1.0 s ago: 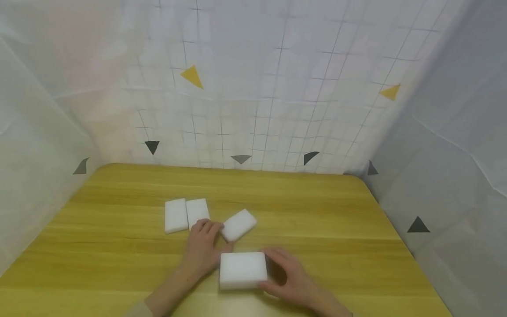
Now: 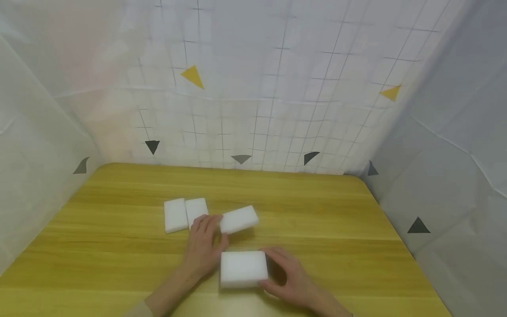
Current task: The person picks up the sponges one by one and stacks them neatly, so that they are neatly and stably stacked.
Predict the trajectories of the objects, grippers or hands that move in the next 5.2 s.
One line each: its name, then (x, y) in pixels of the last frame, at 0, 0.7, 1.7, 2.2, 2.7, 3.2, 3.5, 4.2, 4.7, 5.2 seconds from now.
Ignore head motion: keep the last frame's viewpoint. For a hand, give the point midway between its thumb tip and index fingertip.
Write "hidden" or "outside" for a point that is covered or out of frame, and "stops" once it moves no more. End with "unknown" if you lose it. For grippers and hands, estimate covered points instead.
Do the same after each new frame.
small stack of white sponges: (244, 269) (248, 261) (252, 263) stops
white rectangular sponge: (238, 219) (243, 226) (253, 242) stops
left hand: (229, 226) (231, 230) (240, 242) (240, 243) (244, 244) stops
right hand: (264, 267) (267, 260) (272, 251) stops

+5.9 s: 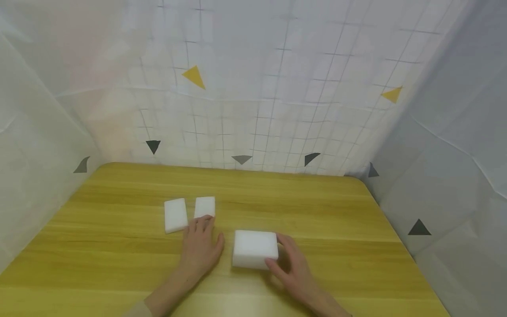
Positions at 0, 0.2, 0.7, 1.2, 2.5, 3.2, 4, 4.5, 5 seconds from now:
white rectangular sponge: (204, 210) (214, 210) (224, 212) (232, 218) (235, 213) (241, 218) (251, 228) (256, 238) (256, 239)
left hand: (224, 226) (225, 228) (227, 231) (226, 228) (227, 222) (230, 226) (237, 233) (240, 240) (241, 243)

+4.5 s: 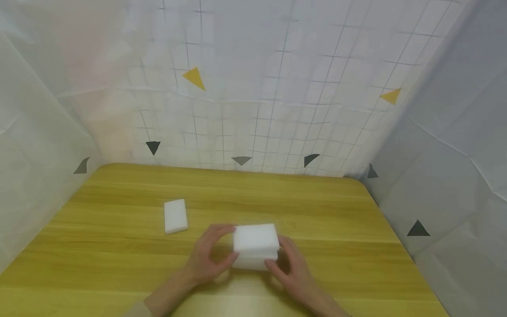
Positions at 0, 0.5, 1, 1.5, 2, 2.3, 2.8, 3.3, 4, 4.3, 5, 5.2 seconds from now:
white rectangular sponge: (175, 216) (175, 216) (175, 216) (175, 216) (175, 216) (175, 216) (175, 216) (175, 216) (183, 212) (192, 211) stops
left hand: (240, 241) (241, 243) (241, 244) (243, 245) (242, 245) (242, 243) (225, 224) (203, 214) (190, 211) (196, 211) stops

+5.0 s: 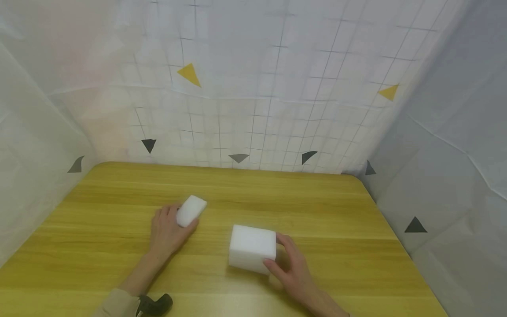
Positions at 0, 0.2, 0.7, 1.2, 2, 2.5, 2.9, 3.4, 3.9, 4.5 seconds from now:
white rectangular sponge: (253, 240) (252, 240) (253, 240) (253, 240) (253, 240) (253, 240) (253, 242) (255, 249) stops
white rectangular sponge: (191, 210) (190, 209) (195, 203) (205, 206) (213, 212) (216, 211) (224, 219) (243, 234) (252, 236) (253, 237)
left hand: (194, 214) (193, 212) (194, 208) (202, 209) (209, 213) (212, 216) (220, 223) (236, 236) (245, 240) (246, 238)

